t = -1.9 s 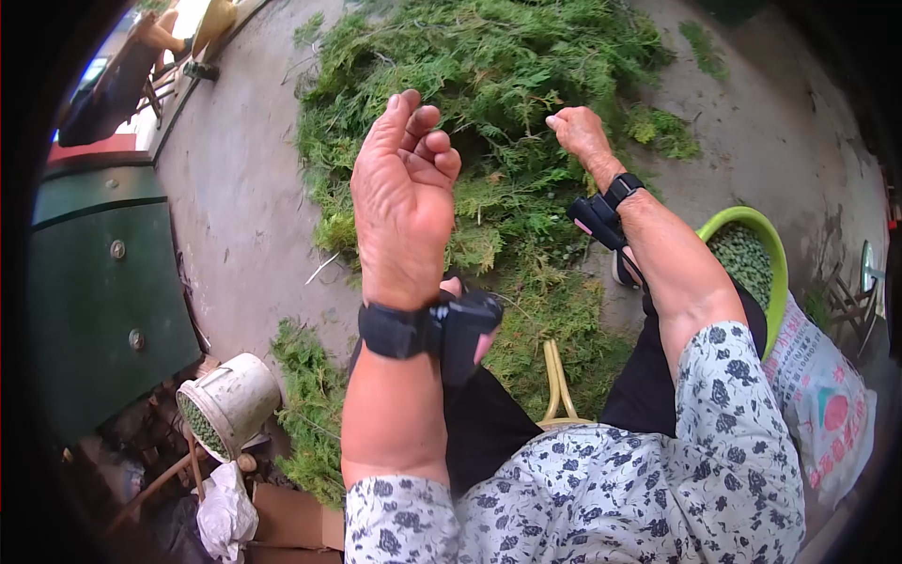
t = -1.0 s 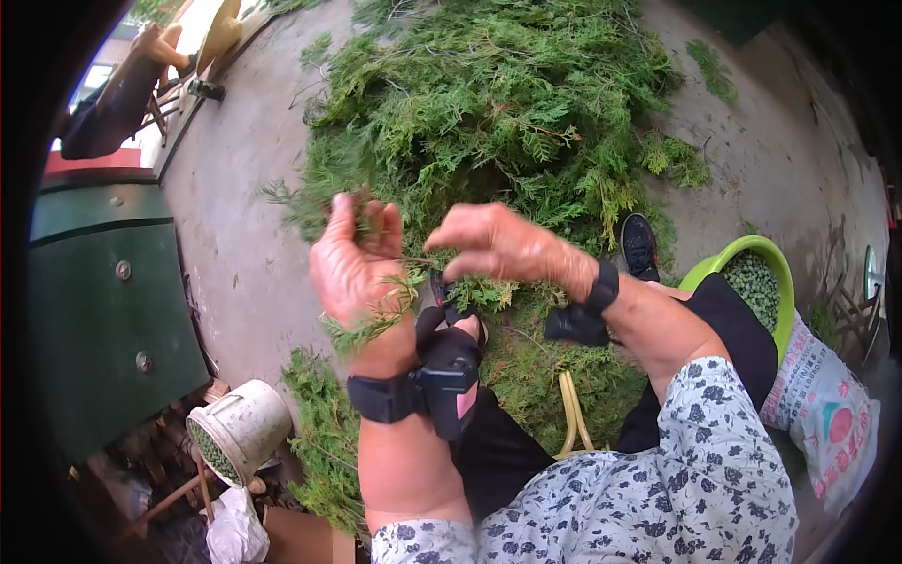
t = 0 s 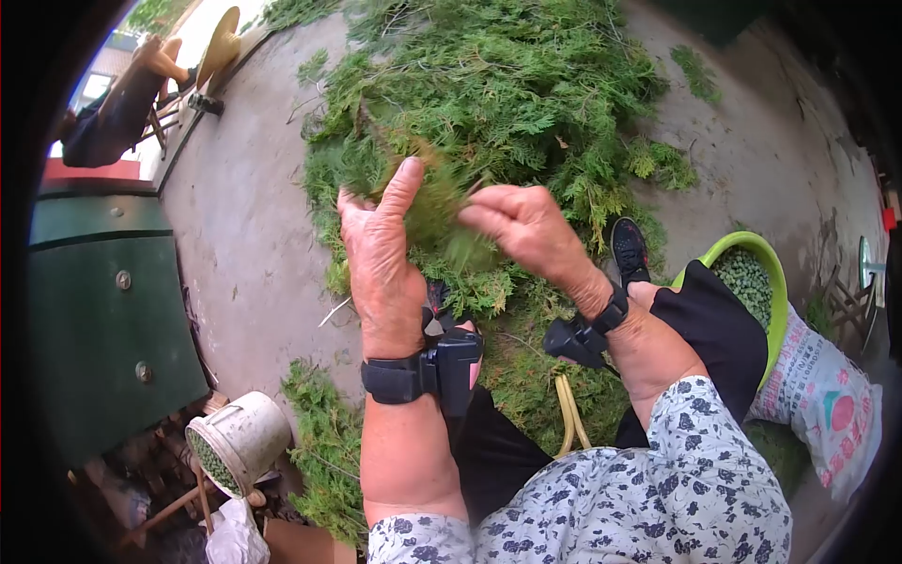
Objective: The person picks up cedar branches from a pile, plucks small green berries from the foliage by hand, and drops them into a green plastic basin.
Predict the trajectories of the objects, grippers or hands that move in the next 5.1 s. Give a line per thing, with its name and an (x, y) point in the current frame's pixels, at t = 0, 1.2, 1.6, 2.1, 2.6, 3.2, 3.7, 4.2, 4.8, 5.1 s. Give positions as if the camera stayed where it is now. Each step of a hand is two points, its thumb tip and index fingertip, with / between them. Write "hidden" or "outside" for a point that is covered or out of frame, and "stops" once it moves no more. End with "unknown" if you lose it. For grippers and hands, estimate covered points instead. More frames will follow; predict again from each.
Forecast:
bunch of cedar branches: (416, 197) (467, 200) (460, 208) (517, 199) (457, 147) (540, 159) (561, 172) (478, 190) (349, 270) (332, 270)
left hand: (407, 161)/(391, 159) (430, 219)/(411, 149) (406, 158)/(404, 170) (532, 213)/(510, 154) (447, 162)/(409, 150) (550, 219)/(536, 171) (587, 214)/(570, 171) (471, 200)/(468, 193) (299, 263)/(294, 238) (320, 277)/(284, 250)
right hand: (466, 216)/(465, 216) (574, 157)/(567, 141) (523, 214)/(486, 172) (544, 297)/(512, 276) (622, 227)/(587, 145) (666, 111)/(661, 84) (611, 165)/(597, 117) (637, 132)/(618, 114) (555, 216)/(553, 210) (523, 251)/(519, 223)

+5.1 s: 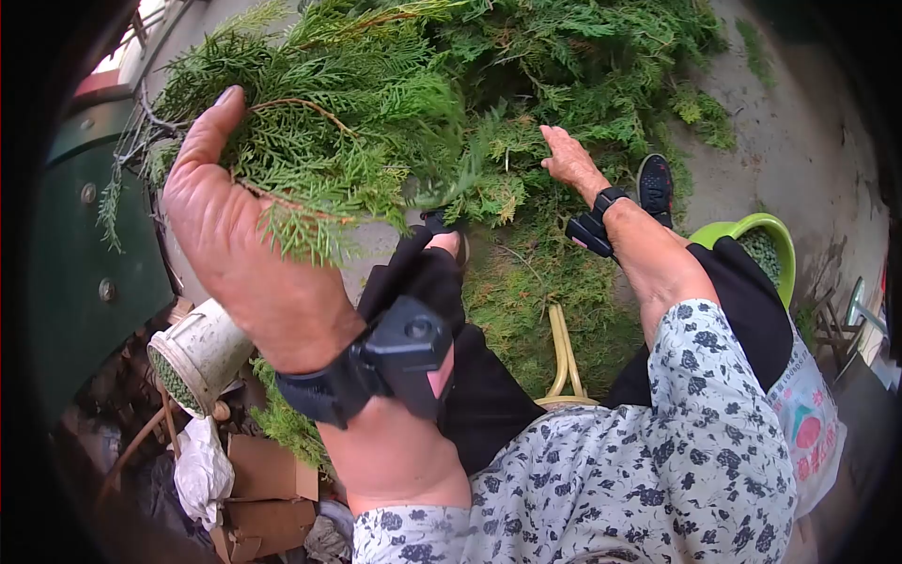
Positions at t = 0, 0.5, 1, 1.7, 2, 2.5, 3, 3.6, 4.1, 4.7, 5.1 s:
bunch of cedar branches: (310, 127) (332, 130) (349, 124) (291, 149) (281, 158) (285, 169) (291, 165) (271, 178) (445, 150) (523, 87) (541, 76)
left hand: (287, 137)/(236, 95) (294, 156)/(254, 90) (318, 147)/(284, 80) (261, 153)/(221, 121) (246, 155)/(223, 129) (277, 188)/(218, 133) (287, 177)/(230, 126) (241, 157)/(265, 116) (519, 151)/(486, 106) (610, 122)/(627, 141) (513, 82)/(566, 68)
right hand: (543, 159)/(545, 127) (593, 134)/(599, 132) (560, 165)/(558, 139) (476, 138)/(477, 126) (484, 180)/(482, 177) (555, 234)/(552, 229) (531, 173)/(547, 124) (597, 143)/(587, 128) (787, 120)/(727, 73) (593, 142)/(613, 91) (701, 223)/(733, 84)

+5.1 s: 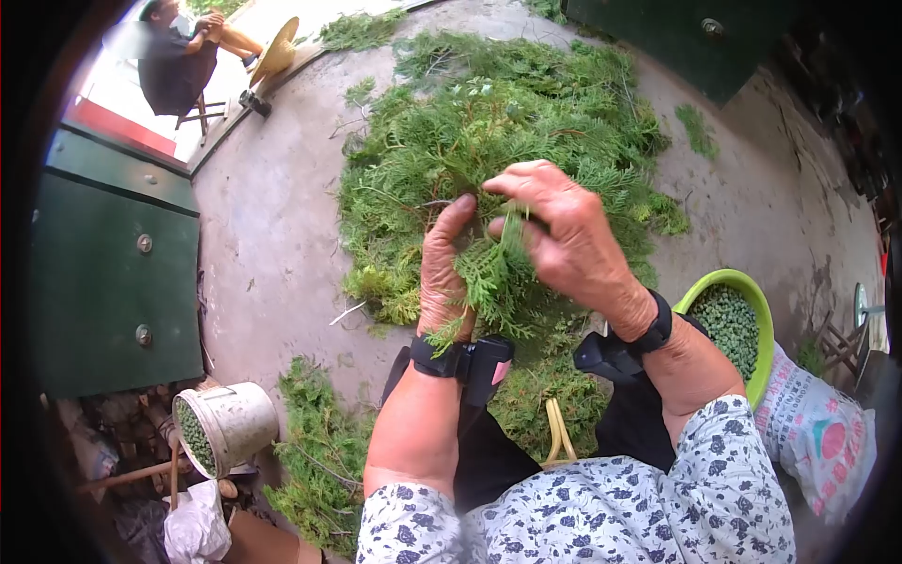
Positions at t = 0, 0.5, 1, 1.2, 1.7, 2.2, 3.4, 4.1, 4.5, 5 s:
bunch of cedar branches: (472, 197) (499, 209) (523, 207) (528, 218) (519, 220) (516, 218) (522, 226) (523, 222) (519, 243) (556, 368)
handful of small green berries: hidden (560, 153) (588, 174) (597, 173) (620, 171) (642, 170) (642, 178) (656, 205) (665, 223) (687, 337)
left hand: (462, 200)/(482, 193) (490, 212)/(497, 205) (523, 219)/(521, 208) (524, 229)/(519, 217) (532, 237)/(522, 215) (514, 230)/(515, 216) (546, 253)/(537, 227) (547, 251)/(538, 228) (546, 282)/(539, 264) (586, 406)/(570, 387)
right hand: (517, 221)/(499, 179) (572, 162)/(564, 144) (585, 163)/(582, 150) (635, 128)/(631, 124) (590, 169)/(581, 163) (637, 127)/(631, 130) (630, 136)/(619, 140) (627, 149)/(618, 137) (647, 175)/(626, 170) (702, 298)/(683, 301)

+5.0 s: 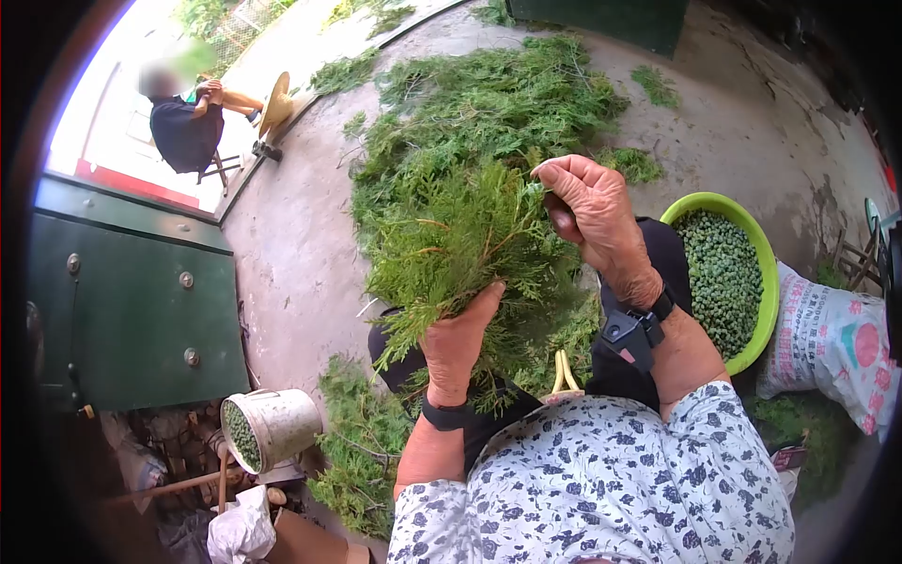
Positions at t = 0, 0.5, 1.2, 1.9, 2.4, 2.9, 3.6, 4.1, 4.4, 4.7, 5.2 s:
bunch of cedar branches: (458, 254) (484, 326) (467, 336) (468, 335) (473, 326) (484, 320) (478, 316) (475, 321) (474, 323) (467, 330) (400, 363)
handful of small green berries: (554, 204) (590, 272) (594, 277) (598, 281) hidden hidden (591, 271) (570, 268) (556, 267) (621, 242) hidden
left hand: (496, 286)/(477, 270) (499, 361)/(489, 349) (410, 387)/(426, 359) (478, 369)/(469, 361) (480, 365)/(468, 352) (483, 359)/(475, 347) (478, 350)/(473, 340) (482, 353)/(471, 340) (480, 356)/(470, 346) (453, 362)/(444, 345) (363, 373)/(373, 351)
right hand: (545, 167)/(539, 178) (587, 230)/(575, 241) (554, 305)/(536, 290) (581, 248)/(570, 245) (557, 258)/(544, 261) (562, 283)/(546, 273) (572, 244)/(558, 246) (552, 278)/(543, 264) (552, 273)/(546, 260) (615, 204)/(600, 204) (726, 241)/(727, 238)

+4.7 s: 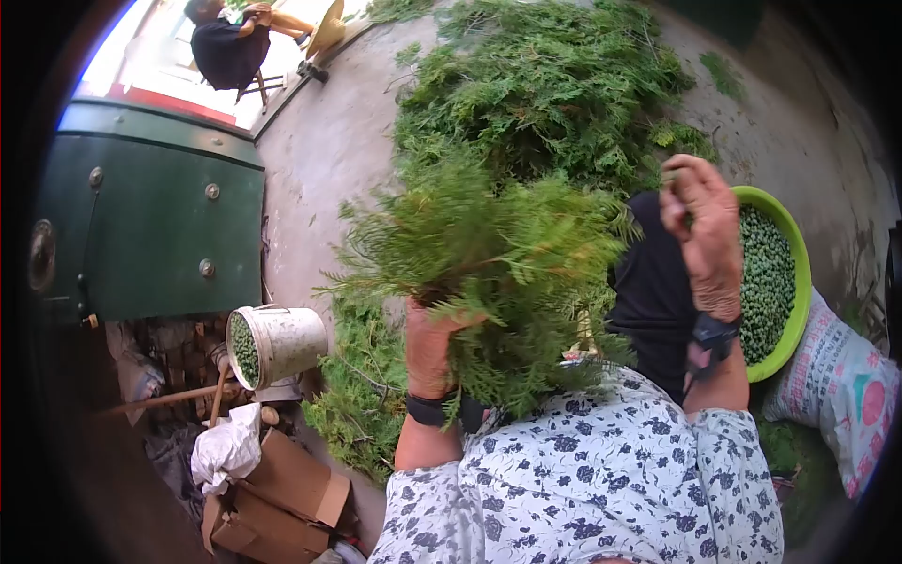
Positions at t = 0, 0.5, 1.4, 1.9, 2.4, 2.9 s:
bunch of cedar branches: (486, 275) (405, 299) (369, 309) (292, 388) (357, 420) (348, 418)
left hand: (463, 308)/(457, 287) (364, 303)/(380, 281) (335, 325)/(343, 308) (272, 406)/(281, 389) (327, 444)/(325, 461) (370, 392)/(354, 394)
right hand: (683, 169)/(666, 165) (779, 253)/(780, 251) (731, 177)/(727, 166) (652, 174)/(649, 167) (651, 176)/(647, 169) (651, 181)/(648, 174)

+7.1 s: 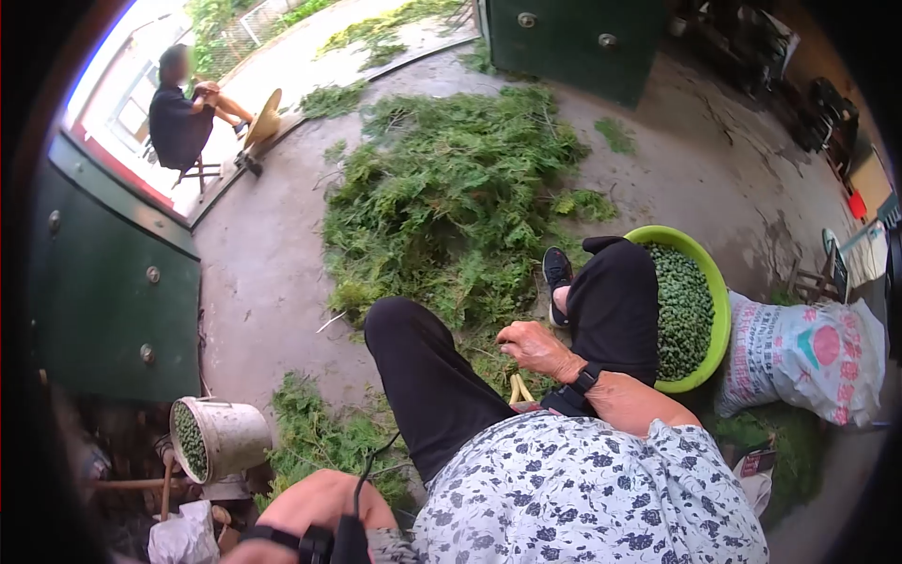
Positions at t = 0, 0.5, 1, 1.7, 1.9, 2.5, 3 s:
cedar branch with berries: hidden hidden (490, 310) (490, 310) (481, 300) (499, 140) (436, 197)
right hand: (503, 348)/(502, 340) (500, 359)/(498, 353) (495, 305)/(493, 301) (454, 286)/(467, 295) (458, 274)/(468, 276) (458, 155)/(466, 146) (436, 212)/(420, 180)

